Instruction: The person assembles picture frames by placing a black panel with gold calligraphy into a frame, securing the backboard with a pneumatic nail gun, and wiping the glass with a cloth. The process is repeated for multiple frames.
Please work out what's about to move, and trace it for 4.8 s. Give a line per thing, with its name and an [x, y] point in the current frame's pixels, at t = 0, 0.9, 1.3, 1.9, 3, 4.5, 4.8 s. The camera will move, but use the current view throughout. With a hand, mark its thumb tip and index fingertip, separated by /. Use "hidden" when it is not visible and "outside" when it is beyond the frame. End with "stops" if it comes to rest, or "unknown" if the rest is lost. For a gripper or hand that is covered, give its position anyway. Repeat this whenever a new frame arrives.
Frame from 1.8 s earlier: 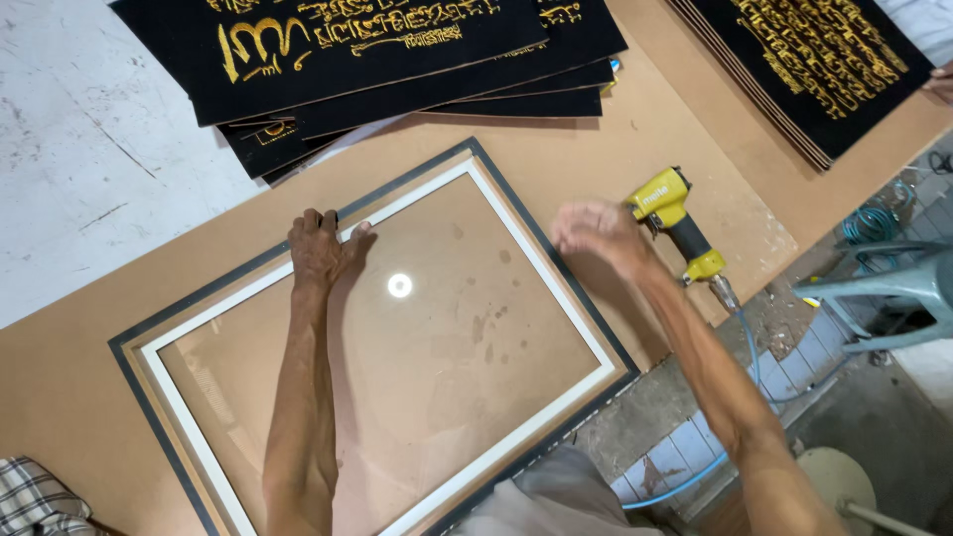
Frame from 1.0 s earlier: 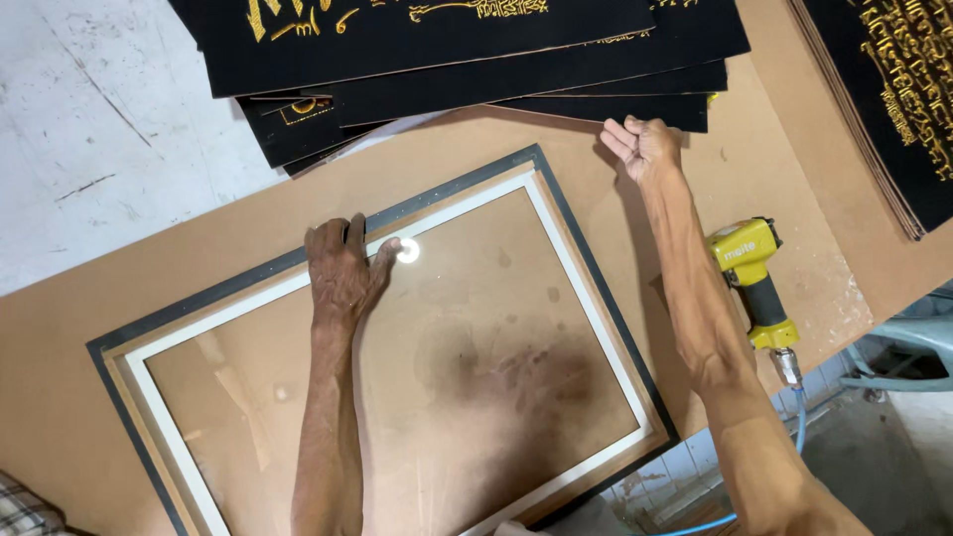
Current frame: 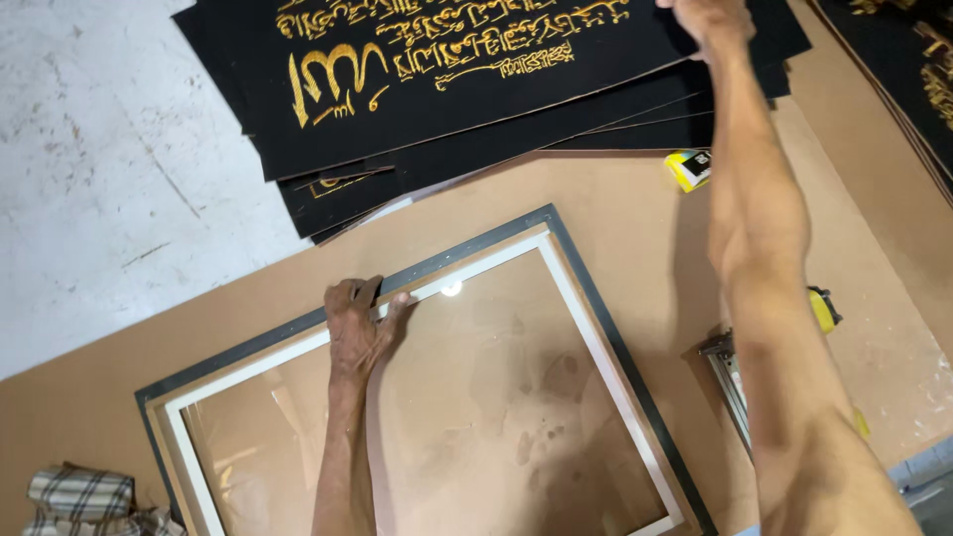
black calligraphy panel with brown backing: [413, 101] [372, 139] [308, 98] [393, 397] [399, 403] [405, 463] [410, 459]
dark picture frame with glass: [424, 424] [424, 424] [424, 424] [424, 424] [424, 424] [403, 488] [408, 479]
left hand: [408, 297]/[377, 283] [98, 345]/outside [200, 217]/[174, 134] outside/[402, 507] outside outside outside

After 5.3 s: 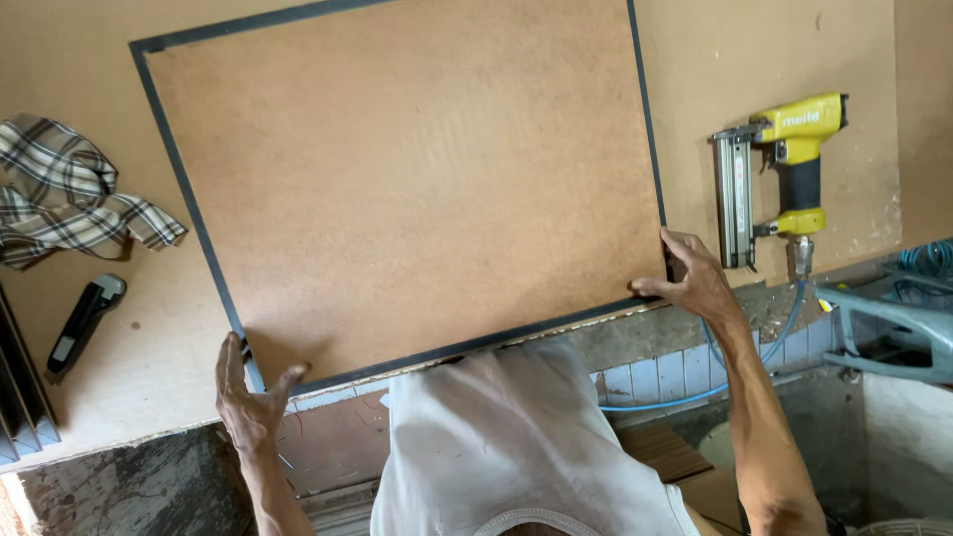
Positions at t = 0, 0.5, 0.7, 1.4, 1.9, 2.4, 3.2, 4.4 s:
black calligraphy panel with brown backing: [417, 186] [441, 189] [439, 199] [436, 176] [435, 182] [422, 186] [409, 194] [409, 194]
yellow pneumatic nail gun: [785, 171] [785, 171] [785, 171] [785, 171] [785, 171] [785, 171] [785, 171] [782, 209]
left hand: [306, 363]/[224, 352] [216, 86]/[182, 46] [215, 97]/[202, 67] [482, 331]/[461, 260] [493, 354]/[482, 297] [499, 339]/[470, 274] [555, 330]/[602, 249] [630, 269]/[646, 191]
right hand: [636, 282]/[664, 224] [598, 57]/[631, 6] [607, 69]/[639, 21] [395, 53]/outside [346, 40]/outside [406, 164]/[414, 121] [625, 304]/[652, 257] [760, 249]/[762, 230]

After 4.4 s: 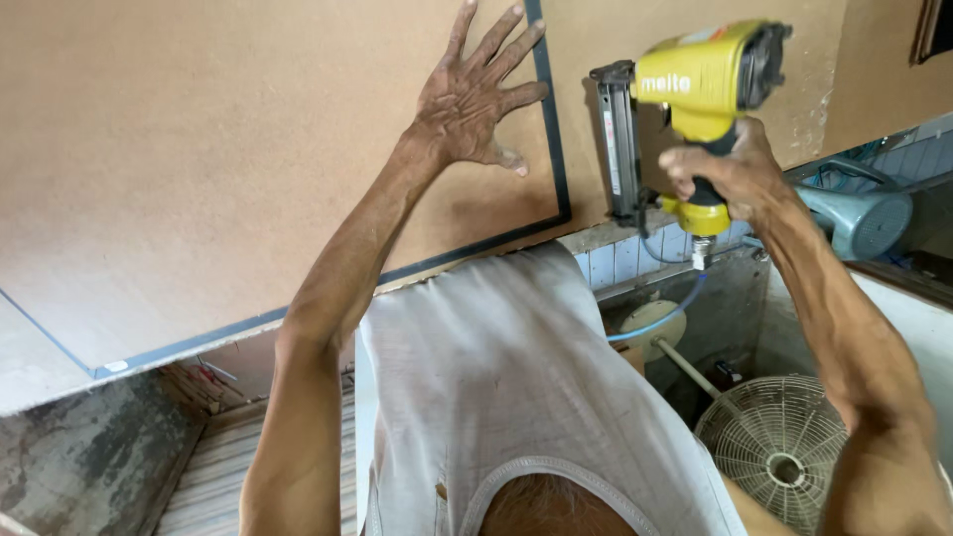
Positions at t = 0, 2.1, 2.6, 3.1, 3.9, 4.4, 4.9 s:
yellow pneumatic nail gun: [692, 119] [626, 86] [631, 87] outside outside outside outside
right hand: [666, 166]/[672, 142] [651, 131]/[650, 73] [660, 137]/[655, 71] [677, 10]/outside outside outside outside

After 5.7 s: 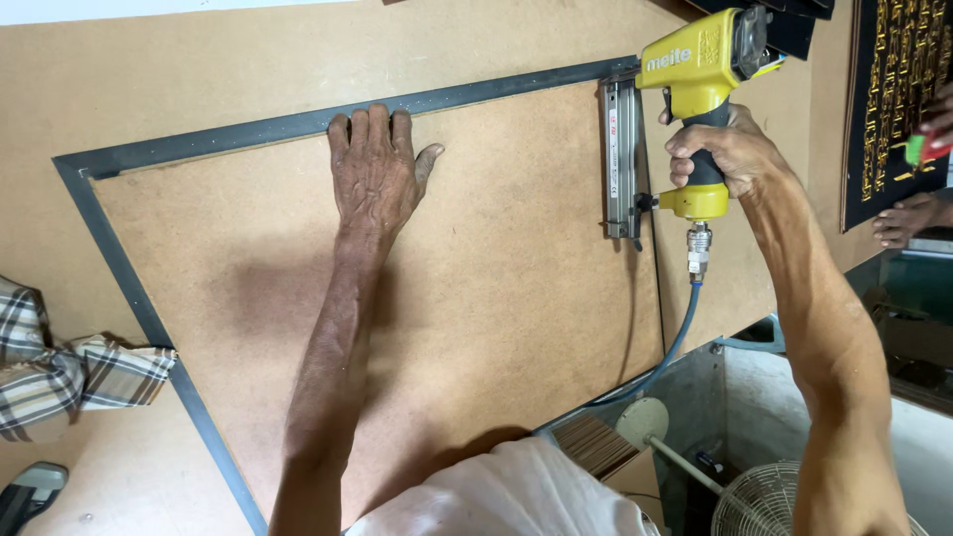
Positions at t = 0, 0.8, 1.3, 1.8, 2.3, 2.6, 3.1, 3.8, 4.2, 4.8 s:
yellow pneumatic nail gun: [692, 119] [568, 133] [514, 148] [355, 121] [352, 126] [350, 130] [331, 144] [251, 190] [295, 260] [284, 301]
left hand: [443, 149]/[402, 121] [449, 141]/[418, 111] [359, 169]/[314, 109] [311, 171]/[238, 107] [317, 162]/[249, 103] [320, 162]/[250, 103] [298, 218]/[160, 167] [294, 302]/[196, 262] [309, 339]/[217, 309] [304, 360]/[224, 326]
right hand: [674, 148]/[669, 121] [562, 178]/[543, 142] [514, 193]/[493, 161] [371, 172]/[342, 139] [370, 175]/[340, 140] [372, 177]/[339, 142] [352, 197]/[317, 163] [302, 244]/[258, 211] [345, 313]/[304, 281] [334, 352]/[297, 320]

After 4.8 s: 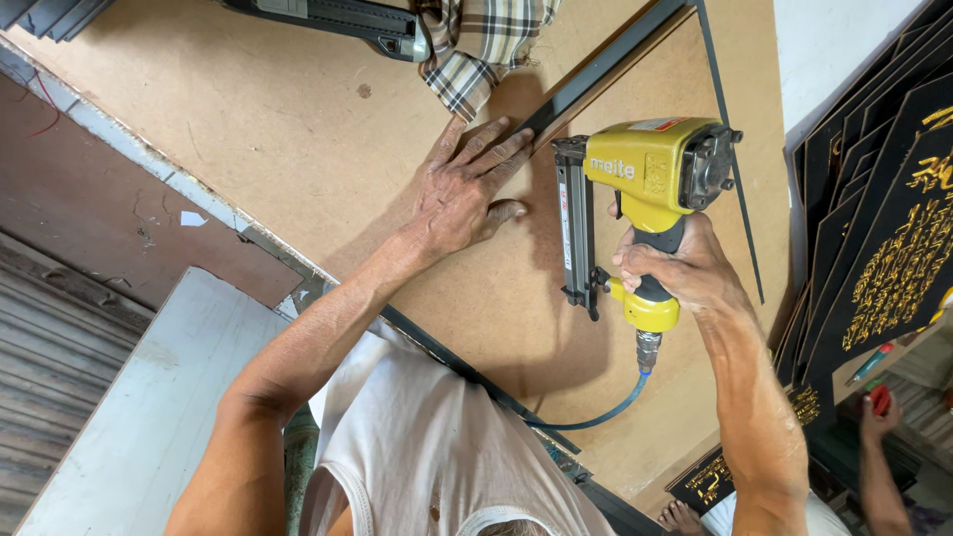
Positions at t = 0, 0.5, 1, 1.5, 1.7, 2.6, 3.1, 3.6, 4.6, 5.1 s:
yellow pneumatic nail gun: [648, 208] [639, 238] [543, 301] [532, 302] [533, 304] [490, 380] [494, 413] [527, 472] [532, 476] [570, 503]
left hand: [522, 220]/[530, 144] [515, 222]/[518, 154] [429, 281]/[422, 233] [436, 276]/[432, 237] [439, 277]/[432, 233] [413, 287]/[449, 270] [412, 295]/[445, 275] [491, 375]/[543, 352] [487, 395]/[525, 355] [513, 402]/[559, 387]
right hand: [621, 261]/[616, 217] [611, 289]/[611, 245] [534, 341]/[529, 296] [521, 343]/[514, 297] [522, 347]/[517, 302] [465, 412]/[473, 380] [465, 442]/[478, 404] [489, 491]/[504, 460] [492, 501]/[506, 466] [536, 516]/[546, 485]

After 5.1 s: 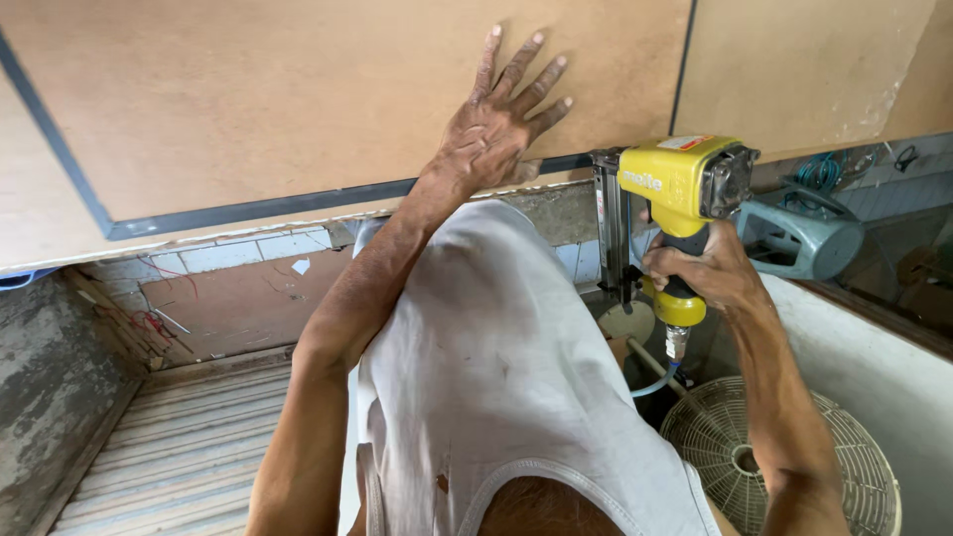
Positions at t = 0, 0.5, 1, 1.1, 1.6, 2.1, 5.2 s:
yellow pneumatic nail gun: [670, 216] [703, 190] [704, 193] [704, 191] [784, 129] [804, 52] [804, 52]
left hand: [534, 172]/[567, 102] [562, 171]/[583, 104] [564, 173]/[589, 106] [563, 171]/[589, 107] [554, 163]/[577, 93] outside [744, 197]/[752, 174]
right hand: [652, 262]/[644, 220] [682, 245]/[674, 206] [686, 247]/[675, 208] [686, 247]/[675, 209] [760, 170]/[748, 129] outside [894, 178]/[885, 152]

